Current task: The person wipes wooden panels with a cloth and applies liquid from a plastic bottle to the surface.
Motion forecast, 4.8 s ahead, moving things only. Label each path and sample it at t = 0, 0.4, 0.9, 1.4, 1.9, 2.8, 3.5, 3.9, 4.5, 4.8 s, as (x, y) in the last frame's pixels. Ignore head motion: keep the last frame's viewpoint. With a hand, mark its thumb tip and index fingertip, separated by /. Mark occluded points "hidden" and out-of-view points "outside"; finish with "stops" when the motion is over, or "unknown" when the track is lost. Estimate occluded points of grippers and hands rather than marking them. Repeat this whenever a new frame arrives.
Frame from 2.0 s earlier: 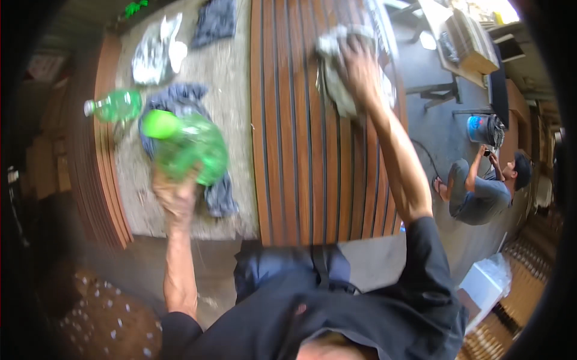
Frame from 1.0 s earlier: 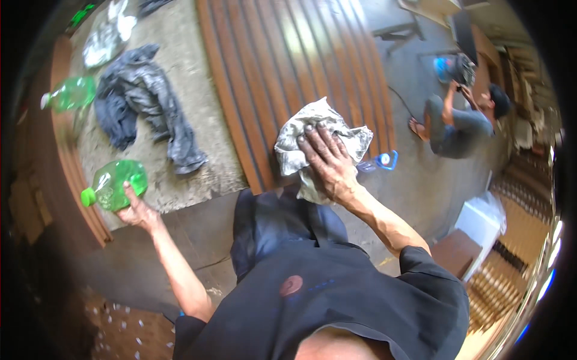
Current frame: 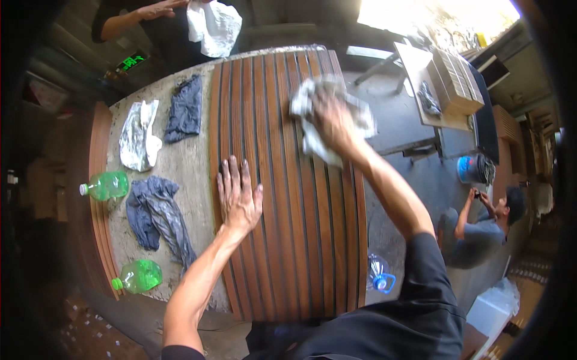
stained white cloth: (331, 117) (265, 127) (301, 62) (275, 69) (238, 117) (247, 133) (329, 88) (336, 180) (339, 215) (332, 69)
right hand: (309, 120)/(315, 95) (261, 113)/(256, 101) (277, 70)/(279, 60) (251, 75)/(257, 59) (219, 117)/(219, 97) (223, 138)/(221, 118) (309, 92)/(310, 73) (316, 179)/(317, 153) (327, 212)/(326, 186) (317, 69)/(326, 54)

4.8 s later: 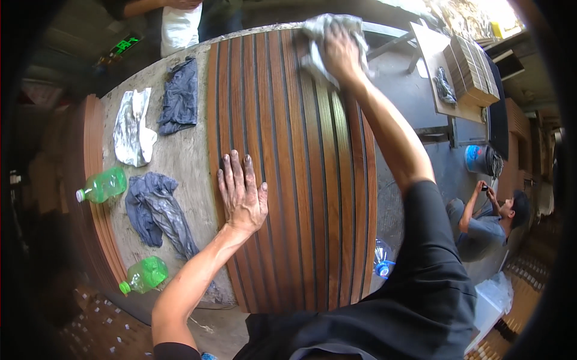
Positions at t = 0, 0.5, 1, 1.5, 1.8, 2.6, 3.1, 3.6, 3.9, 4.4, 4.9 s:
stained white cloth: (335, 49) (350, 272) (326, 47) (292, 108) (278, 52) (231, 111) (264, 181) (271, 264) (298, 289) (334, 276) (344, 229)
left hand: (262, 184)/(246, 157) (256, 180)/(242, 154) (261, 182)/(246, 155) (254, 185)/(244, 159) (255, 178)/(245, 156) (236, 248)/(220, 230) (213, 250)/(209, 225) (217, 209)/(218, 191) (232, 224)/(223, 204) (245, 231)/(230, 209) (241, 234)/(230, 214)
right hand: (319, 48)/(329, 32) (338, 271)/(345, 249) (309, 45)/(317, 29) (273, 115)/(275, 88) (257, 58)/(259, 40) (214, 121)/(212, 100) (244, 199)/(238, 175) (249, 266)/(245, 249) (283, 284)/(287, 270) (318, 272)/(328, 256) (339, 230)/(351, 209)

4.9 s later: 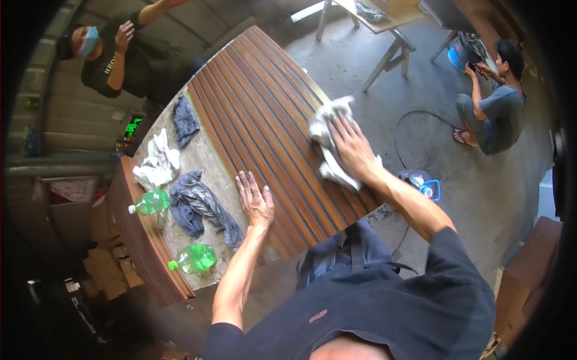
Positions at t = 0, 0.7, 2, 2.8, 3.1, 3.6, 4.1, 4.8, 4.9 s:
stained white cloth: (340, 142) (353, 173) (330, 224) (266, 170) (297, 235) (324, 263) (363, 213) (363, 219) (350, 191)
left hand: (266, 189)/(249, 173) (268, 191)/(251, 174) (258, 185)/(249, 172) (234, 182)/(232, 168) (242, 175)/(235, 164) (251, 158)/(244, 141) (274, 186)/(263, 168) stops
right hand: (336, 145)/(334, 122) (341, 181)/(336, 157) (324, 235)/(308, 219) (258, 184)/(245, 169) (288, 241)/(276, 226) (328, 267)/(320, 254) (360, 214)/(358, 199) (347, 214)/(349, 205) (337, 191)/(338, 183)

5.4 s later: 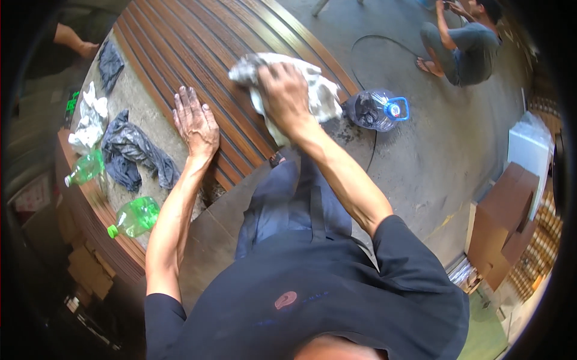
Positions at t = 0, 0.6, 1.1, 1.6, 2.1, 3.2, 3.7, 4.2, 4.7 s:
green plastic bottle with green cap: (136, 217) (136, 217) (137, 219) (170, 230) (266, 194) (286, 176) (225, 225) (140, 210) (138, 207)
stained white cloth: (287, 92) (368, 171) (363, 162) (366, 174) (366, 170) (374, 163) (364, 132) (322, 107) (303, 90)
left hand: (206, 105)/(193, 85) (206, 198)/(202, 191) (152, 210)/(135, 212) (184, 222)/(169, 212) (272, 192)/(254, 176) (287, 171)/(266, 159) (235, 220)/(218, 207) (148, 203)/(141, 208) (221, 150)/(201, 138)
right hand: (268, 87)/(267, 77) (387, 163)/(373, 158) (373, 152)/(359, 148) (377, 165)/(365, 161) (377, 162)/(366, 157) (385, 154)/(373, 150) (375, 124)/(369, 114) (310, 111)/(301, 91) (279, 92)/(264, 83)

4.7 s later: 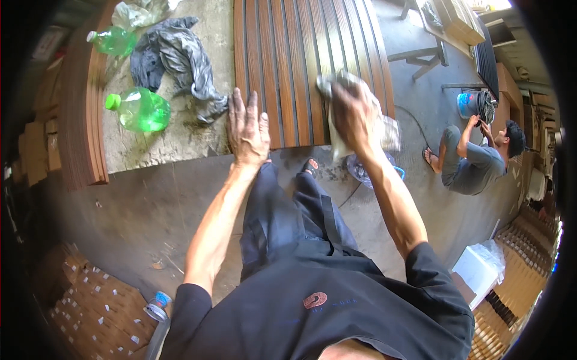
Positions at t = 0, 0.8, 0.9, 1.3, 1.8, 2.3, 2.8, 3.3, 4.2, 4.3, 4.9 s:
stained white cloth: (357, 115) (368, 111) (366, 130) (360, 144) (375, 133) (391, 98) (375, 110) (361, 146) (292, 68) (284, 84) (289, 114)
left hand: (258, 115)/(248, 93) (256, 113)/(250, 91) (255, 114)/(249, 92) (248, 116)/(243, 95) (249, 114)/(244, 92) (251, 114)/(246, 92) (248, 118)/(243, 97) (253, 112)/(244, 93) (245, 112)/(238, 98) (245, 115)/(239, 102) (245, 121)/(235, 106)
right hand: (338, 104)/(333, 89) (351, 108)/(348, 93) (351, 116)/(348, 101) (345, 126)/(341, 111) (359, 122)/(358, 106) (387, 88)/(386, 78) (368, 101)/(366, 91) (347, 137)/(340, 120) (267, 73)/(258, 68) (262, 79)/(254, 73) (261, 115)/(251, 103)

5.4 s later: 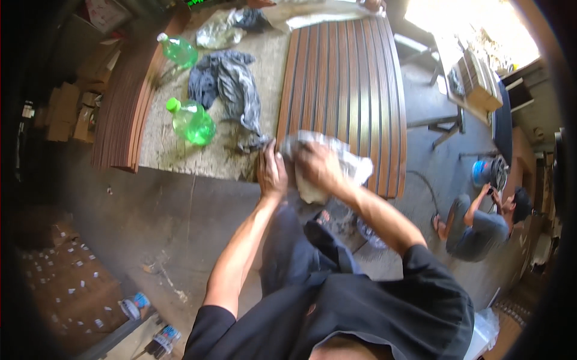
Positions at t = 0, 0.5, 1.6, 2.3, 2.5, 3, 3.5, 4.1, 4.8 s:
stained white cloth: (325, 165) (329, 139) (344, 185) (359, 122) (343, 183) (325, 160) (315, 146) (316, 69) (319, 148)
right hand: (301, 163)/(297, 153) (305, 135)/(301, 122) (321, 174)/(314, 162) (341, 112)/(340, 102) (326, 165)/(321, 152) (300, 147)/(293, 137) (291, 139)/(278, 127) (299, 55)/(299, 53) (296, 147)/(290, 137)

